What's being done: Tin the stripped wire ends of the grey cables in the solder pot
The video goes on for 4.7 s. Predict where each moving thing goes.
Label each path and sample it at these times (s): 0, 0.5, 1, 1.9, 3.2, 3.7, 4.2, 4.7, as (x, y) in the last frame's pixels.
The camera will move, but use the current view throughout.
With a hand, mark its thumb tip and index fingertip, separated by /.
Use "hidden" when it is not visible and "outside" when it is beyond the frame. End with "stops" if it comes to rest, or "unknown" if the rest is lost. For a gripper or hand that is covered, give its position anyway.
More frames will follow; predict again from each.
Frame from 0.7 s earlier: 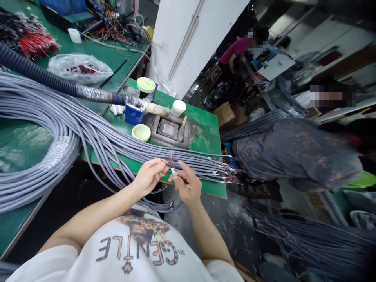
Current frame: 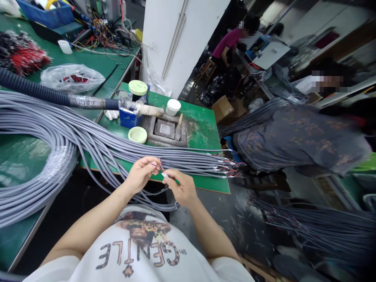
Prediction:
grey cable with stripped wire ends: (165, 175) (161, 178) (163, 162) (144, 131) (171, 126) (172, 125) (171, 126) (171, 129)
left hand: (157, 164)/(157, 163) (157, 171)/(155, 170) (157, 160)/(153, 159) (150, 162)/(152, 158) stops
right hand: (167, 177)/(163, 177) (163, 181)/(158, 179) (156, 163)/(155, 162) (141, 132)/(142, 134) (168, 127)/(170, 132) (171, 127)/(170, 128) (170, 128)/(170, 129) (168, 130)/(169, 132)

